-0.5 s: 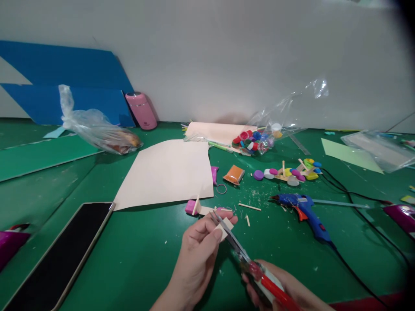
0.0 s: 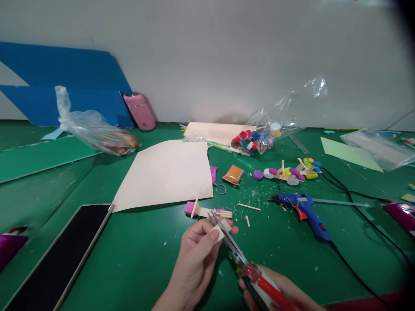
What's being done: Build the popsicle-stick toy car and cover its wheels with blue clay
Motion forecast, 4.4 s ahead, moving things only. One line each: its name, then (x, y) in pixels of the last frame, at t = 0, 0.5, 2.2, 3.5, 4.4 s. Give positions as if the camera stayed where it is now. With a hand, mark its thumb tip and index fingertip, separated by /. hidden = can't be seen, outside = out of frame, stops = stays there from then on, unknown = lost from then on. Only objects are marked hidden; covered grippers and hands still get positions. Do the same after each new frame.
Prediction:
scissors with red and yellow handles: (249, 271) (250, 269) hidden (285, 248) (285, 248)
small flat wooden stick piece: (226, 225) (224, 223) (212, 241) (247, 209) (204, 235)
small flat wooden square piece: hidden hidden (213, 250) (198, 253) hidden
left hand: (223, 228)/(217, 240) (220, 222)/(217, 235) (213, 235)/(216, 244) (198, 251)/(196, 268) (200, 243)/(202, 247)
right hand: (240, 263)/(240, 286) (251, 268)/(246, 282) unknown

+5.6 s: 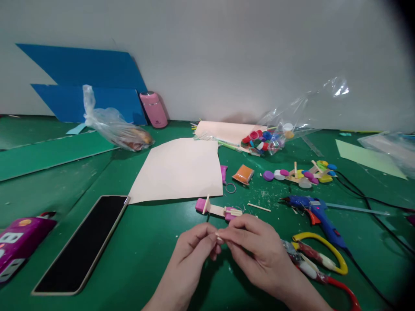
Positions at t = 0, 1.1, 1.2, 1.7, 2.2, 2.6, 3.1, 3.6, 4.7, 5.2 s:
small flat wooden stick piece: (219, 237) (224, 233) (223, 231) (216, 193) (211, 194) (211, 195) (211, 196) (211, 194) (211, 193) (220, 185)
left hand: (217, 234)/(221, 251) (224, 235)/(223, 252) (222, 233)/(220, 250) (202, 197)/(205, 202) (205, 190)/(205, 202) (206, 191)/(202, 204) (205, 192)/(202, 204) (204, 194)/(202, 206) (206, 195)/(208, 203) (200, 190)/(201, 194)
right hand: (231, 242)/(215, 238) (229, 234)/(227, 242) (230, 229)/(228, 237) (222, 191)/(222, 199) (217, 192)/(218, 202) (217, 193)/(216, 201) (216, 193)/(216, 202) (217, 191)/(218, 201) (218, 192)/(220, 202) (226, 185)/(224, 193)

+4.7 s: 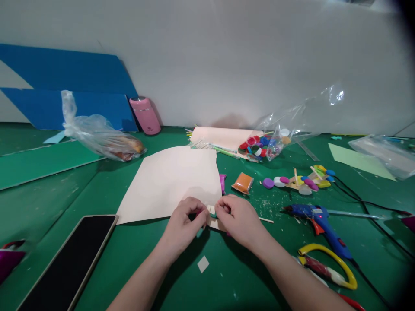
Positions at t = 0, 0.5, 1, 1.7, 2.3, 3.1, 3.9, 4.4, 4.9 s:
scissors with red and yellow handles: (311, 263) (311, 263) (311, 263) (311, 263) (307, 269) (284, 293) (284, 302) (288, 305) (312, 285)
small flat wooden stick piece: (211, 209) (222, 201) (231, 244) (249, 270) (249, 272) (245, 254) (248, 254) (253, 255) (263, 259)
left hand: (207, 211)/(209, 221) (200, 207)/(201, 212) (228, 240)/(229, 251) (250, 269)/(247, 286) (249, 267)/(248, 280) (248, 258)/(245, 257) (251, 260)/(248, 261) (254, 260)/(254, 265) (265, 258)/(266, 266)
right hand: (219, 207)/(222, 218) (229, 200)/(227, 209) (239, 240)/(236, 252) (266, 251)/(258, 251) (341, 298)/(316, 261) outside/(277, 268) outside/(269, 271) outside/(271, 275) (306, 303)/(301, 274)

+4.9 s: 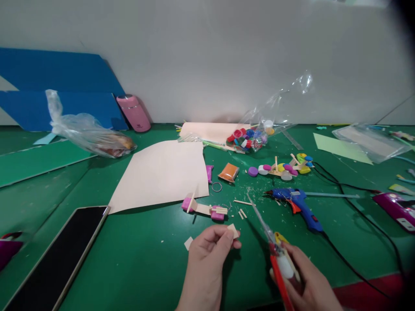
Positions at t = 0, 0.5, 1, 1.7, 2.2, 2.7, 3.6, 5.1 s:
scissors with red and yellow handles: (278, 251) (263, 223) stops
small flat wooden stick piece: (233, 231) (246, 256) (241, 252) (231, 245) (227, 242) stops
blue hot glue gun: (295, 199) (295, 199) (295, 199) (296, 199) (304, 198) (283, 241) (279, 239) (283, 245)
left hand: (234, 229)/(236, 236) (253, 256)/(248, 264) (241, 257)/(240, 263) (231, 248)/(229, 257) (226, 244)/(225, 253) stops
right hand: (275, 268)/(274, 246) (269, 257)/(265, 247) (242, 243)/(246, 258) (302, 216)/(306, 205) (308, 218)/(304, 217) (290, 269)/(278, 240) (288, 266)/(279, 241) (292, 276)/(280, 249)

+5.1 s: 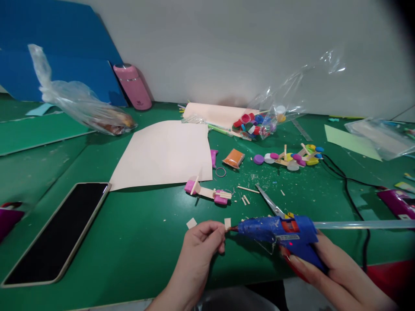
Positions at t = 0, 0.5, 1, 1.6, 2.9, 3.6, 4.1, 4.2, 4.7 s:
blue hot glue gun: (288, 232) (286, 233) (289, 229) (285, 227) (285, 224) (284, 231) (286, 232) (288, 231) (302, 188)
right hand: (293, 261)/(282, 235) (293, 262)/(282, 232) (294, 257)/(282, 229) (291, 255)/(281, 226) (290, 254)/(282, 225) (289, 257)/(278, 230) (292, 257)/(281, 234) (292, 256)/(281, 235) (306, 204)/(306, 198)

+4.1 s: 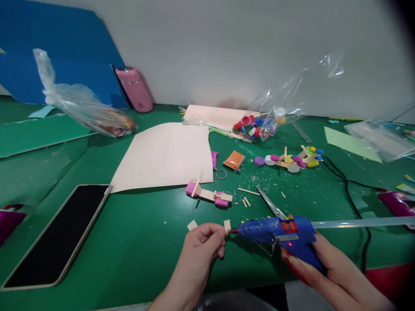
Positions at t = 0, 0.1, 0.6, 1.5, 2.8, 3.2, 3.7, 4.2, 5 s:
small flat wooden stick piece: (227, 225) (227, 225) (226, 227) hidden (196, 180) stops
blue hot glue gun: (287, 233) (289, 232) (303, 189) (294, 189) stops
left hand: (228, 231)/(226, 238) (228, 230)/(226, 238) (226, 229)/(225, 239) (189, 186)/(192, 184) (191, 186)/(194, 183) (190, 185)/(194, 183) (194, 183)/(197, 182) (195, 183)/(199, 186) (197, 184)/(198, 186)
right hand: (294, 258)/(283, 236) (294, 257)/(282, 237) (307, 206)/(307, 200) (225, 176)/(219, 176) (201, 178)/(203, 182) stops

